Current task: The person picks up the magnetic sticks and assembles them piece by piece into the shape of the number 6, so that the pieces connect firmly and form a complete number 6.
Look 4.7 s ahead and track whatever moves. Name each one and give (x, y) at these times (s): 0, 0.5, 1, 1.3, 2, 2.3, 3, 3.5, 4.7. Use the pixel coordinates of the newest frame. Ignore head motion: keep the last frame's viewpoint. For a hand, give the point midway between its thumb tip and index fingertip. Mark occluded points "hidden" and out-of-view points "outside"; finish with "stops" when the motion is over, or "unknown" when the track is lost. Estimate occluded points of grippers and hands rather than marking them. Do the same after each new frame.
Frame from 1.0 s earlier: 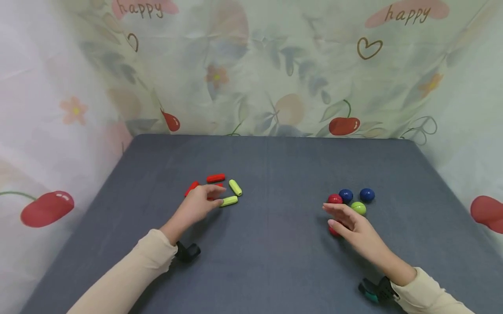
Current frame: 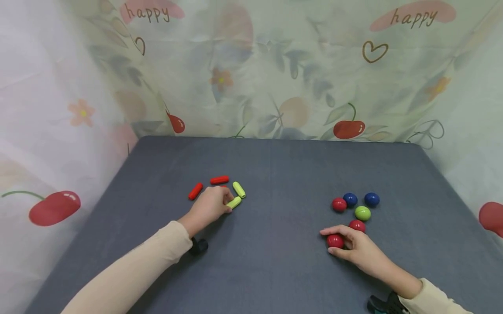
yellow-green magnetic stick: (233, 203) (232, 204) (265, 188) (268, 202) stops
red magnetic ball: (335, 242) (335, 241) (335, 240) (335, 241) (335, 241) (335, 241) (331, 229) (312, 197) (288, 201)
left hand: (234, 204) (232, 204) (262, 191) (266, 201) stops
right hand: (320, 238) (320, 238) (320, 238) (320, 238) (320, 238) (320, 238) (317, 227) (300, 195) (282, 200)

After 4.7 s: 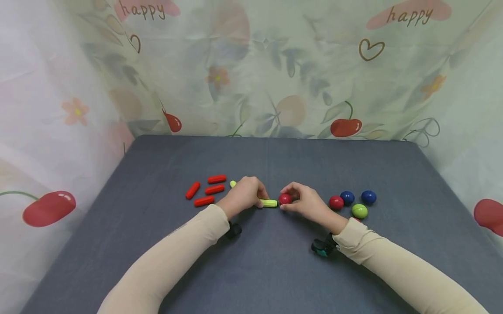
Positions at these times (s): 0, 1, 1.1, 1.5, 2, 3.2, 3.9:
right hand: (280, 199) (278, 201) (278, 201) (278, 201) (278, 201) (278, 200) (324, 207)

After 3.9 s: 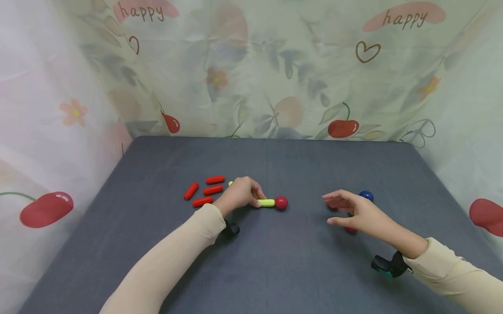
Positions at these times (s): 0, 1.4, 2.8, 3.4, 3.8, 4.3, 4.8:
red magnetic ball: (351, 229) (351, 227) (293, 211) (270, 224) stops
right hand: (322, 207) (343, 224) (289, 210) (266, 223) stops

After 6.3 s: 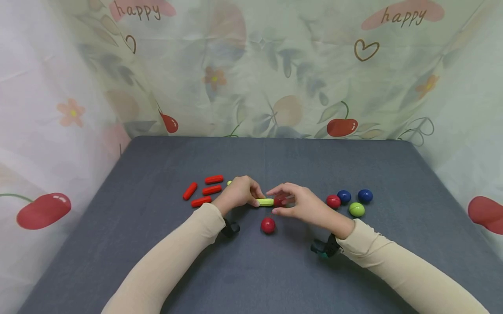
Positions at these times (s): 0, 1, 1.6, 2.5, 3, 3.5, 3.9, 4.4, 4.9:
red magnetic ball: (268, 226) (268, 226) (268, 226) (268, 226) (268, 226) (269, 225) (267, 222) (248, 200) (246, 202)
left hand: (262, 201) (262, 201) (262, 201) (265, 193) (275, 208) (273, 224) (271, 220) (253, 197) (249, 198)

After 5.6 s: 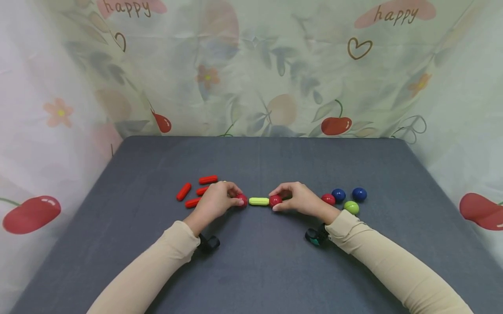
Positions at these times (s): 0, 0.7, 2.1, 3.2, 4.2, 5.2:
red magnetic ball: (241, 201) (250, 206) (244, 201) stops
red magnetic stick: (194, 202) (194, 202) (194, 202) (194, 202) (204, 196) (239, 220)
left hand: (244, 198) (251, 203) (244, 198) (215, 180) (207, 195) (241, 214)

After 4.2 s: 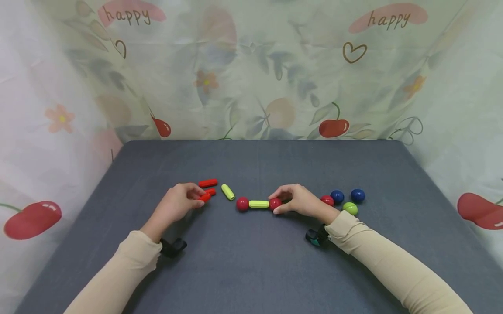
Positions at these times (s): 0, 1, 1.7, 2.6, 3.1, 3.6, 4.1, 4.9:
red magnetic stick: (204, 199) (239, 222) stops
left hand: (207, 198) (241, 216) stops
right hand: (270, 204) (270, 203) (270, 203) (270, 203) (278, 195) (309, 181) (338, 179) (344, 204)

